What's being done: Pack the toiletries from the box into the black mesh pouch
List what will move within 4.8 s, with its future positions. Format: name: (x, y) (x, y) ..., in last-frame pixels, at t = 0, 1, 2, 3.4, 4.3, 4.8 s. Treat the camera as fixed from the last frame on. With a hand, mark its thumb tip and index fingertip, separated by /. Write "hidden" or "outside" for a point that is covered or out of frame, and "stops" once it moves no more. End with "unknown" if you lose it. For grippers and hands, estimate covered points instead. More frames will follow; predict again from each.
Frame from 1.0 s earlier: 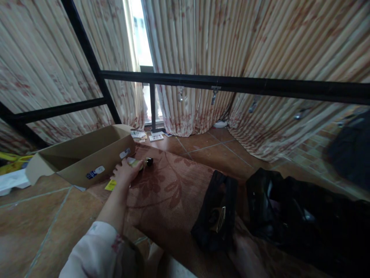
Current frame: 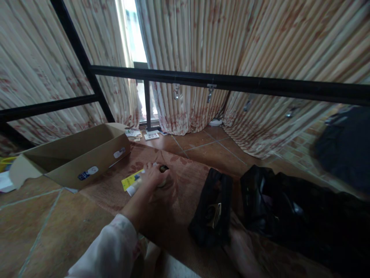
small amber jar with black lid: (164, 169) (188, 181) (191, 169) (195, 165) (196, 167) (194, 161)
yellow and white sachet: (131, 181) (157, 189) stops
pale yellow tube with white cap: (134, 188) (180, 193) stops

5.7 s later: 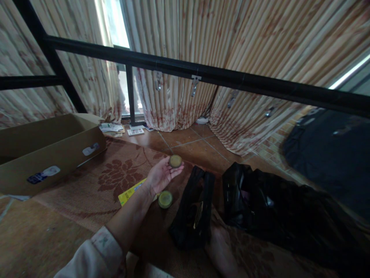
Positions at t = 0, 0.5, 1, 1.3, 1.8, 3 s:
small amber jar with black lid: (175, 161) (180, 165) (184, 167) stops
left hand: (171, 158)/(180, 161) (177, 161)/(182, 162) (182, 169)/(185, 159) stops

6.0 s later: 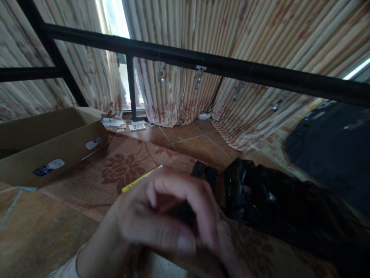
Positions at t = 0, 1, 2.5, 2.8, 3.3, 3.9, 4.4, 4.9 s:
small amber jar with black lid: hidden (178, 174) (192, 166) (192, 167) (194, 168) (194, 168) (194, 169) (197, 169)
left hand: (189, 224)/(192, 218) (179, 180)/(180, 175) (194, 177)/(193, 162) (195, 178)/(195, 161) (195, 179)/(196, 161) (195, 179)/(197, 161) (195, 179)/(197, 161) (198, 179)/(200, 160)

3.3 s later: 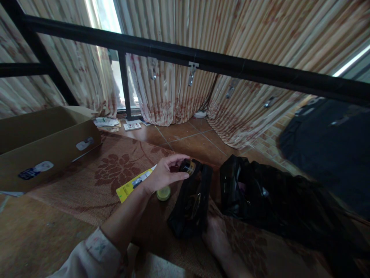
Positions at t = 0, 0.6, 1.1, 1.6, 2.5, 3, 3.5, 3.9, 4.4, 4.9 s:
small green jar: (164, 193) (164, 193) (164, 193) (164, 193) (164, 193) (164, 193) (164, 193) (167, 178) (170, 162) (176, 170)
left hand: (190, 177)/(191, 159) (190, 177)/(192, 160) (190, 177)/(192, 159) (193, 177)/(194, 158) (188, 188)/(195, 182) (197, 180)/(202, 179) (162, 192)/(164, 183) (166, 198)/(171, 188) (174, 172)/(176, 155) (177, 189)/(184, 162)

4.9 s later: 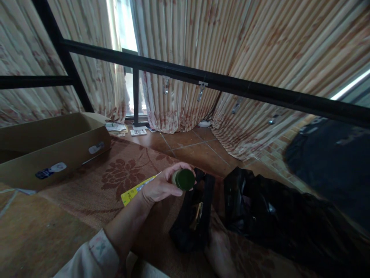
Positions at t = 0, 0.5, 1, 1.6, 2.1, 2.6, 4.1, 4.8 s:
small green jar: (184, 179) (186, 177) (185, 178) (188, 179) (190, 178) (190, 175) (189, 201) (186, 207)
left hand: (183, 198)/(190, 172) (191, 189)/(192, 172) (192, 178)/(193, 171) (191, 177)/(194, 170) (191, 180)/(195, 171) (190, 184)/(192, 166) (189, 213)/(195, 204) (196, 188)/(199, 181)

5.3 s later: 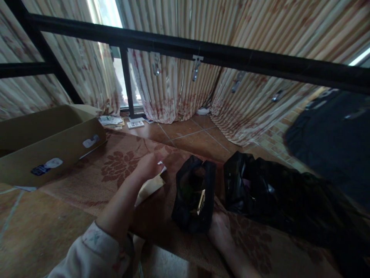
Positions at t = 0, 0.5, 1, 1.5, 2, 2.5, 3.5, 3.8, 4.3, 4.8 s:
left hand: (163, 165)/(164, 164) (152, 174)/(152, 169) (157, 177)/(156, 169) (160, 170)/(157, 169) (165, 159)/(162, 165) (168, 153)/(167, 159) (172, 149)/(169, 152) (172, 151)/(169, 153) (173, 153)/(169, 153) (171, 149)/(176, 150)

